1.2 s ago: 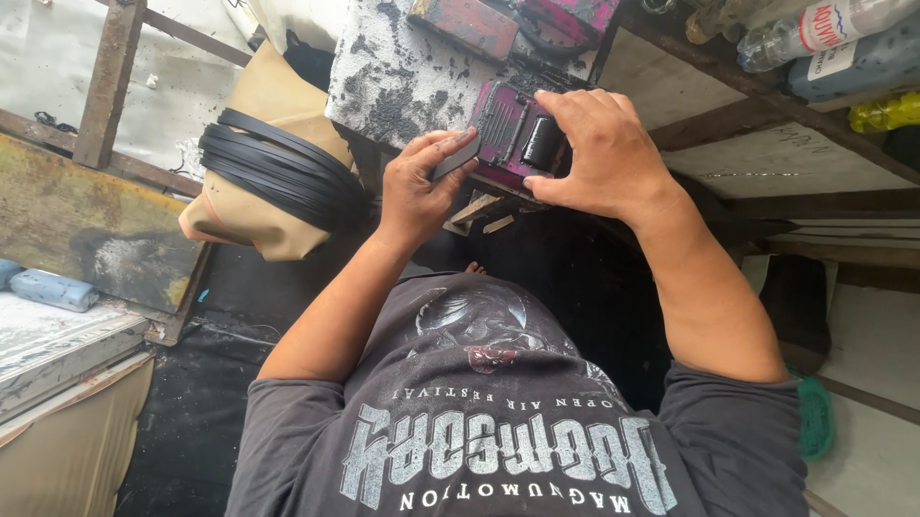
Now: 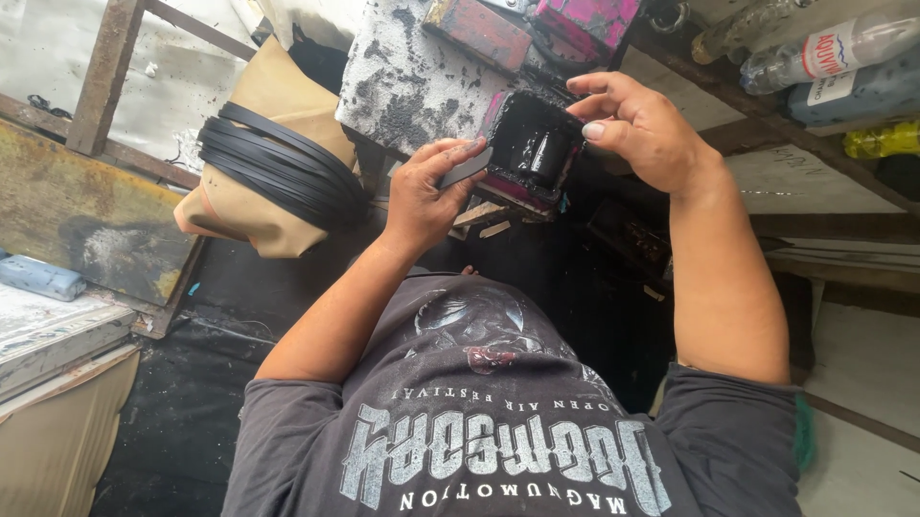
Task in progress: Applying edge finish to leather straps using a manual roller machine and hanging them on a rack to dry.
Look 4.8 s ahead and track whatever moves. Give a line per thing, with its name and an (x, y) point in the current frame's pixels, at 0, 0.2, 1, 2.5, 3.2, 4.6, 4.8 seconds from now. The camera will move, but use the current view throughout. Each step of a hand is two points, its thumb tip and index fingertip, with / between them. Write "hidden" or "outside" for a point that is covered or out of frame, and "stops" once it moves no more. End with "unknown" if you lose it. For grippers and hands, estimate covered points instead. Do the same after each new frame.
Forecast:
purple roller machine lid: (540, 111) (538, 106) (540, 106) (551, 100) (540, 122) (536, 146) (537, 145)
right hand: (592, 131)/(570, 88) (596, 122)/(572, 85) (597, 120)/(573, 83) (586, 141)/(575, 88) (571, 160)/(573, 85) (536, 199)/(582, 119) (534, 201)/(584, 116)

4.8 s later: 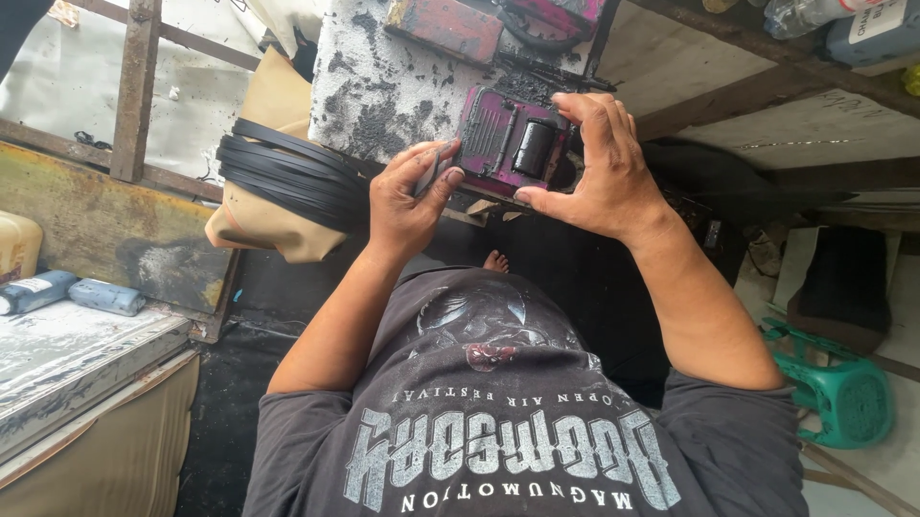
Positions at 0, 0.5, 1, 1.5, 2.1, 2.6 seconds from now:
right hand: (520, 196)/(560, 103) (549, 198)/(572, 119) (543, 186)/(568, 119) (543, 186)/(569, 119) (548, 190)/(575, 110) (563, 185)/(567, 119)

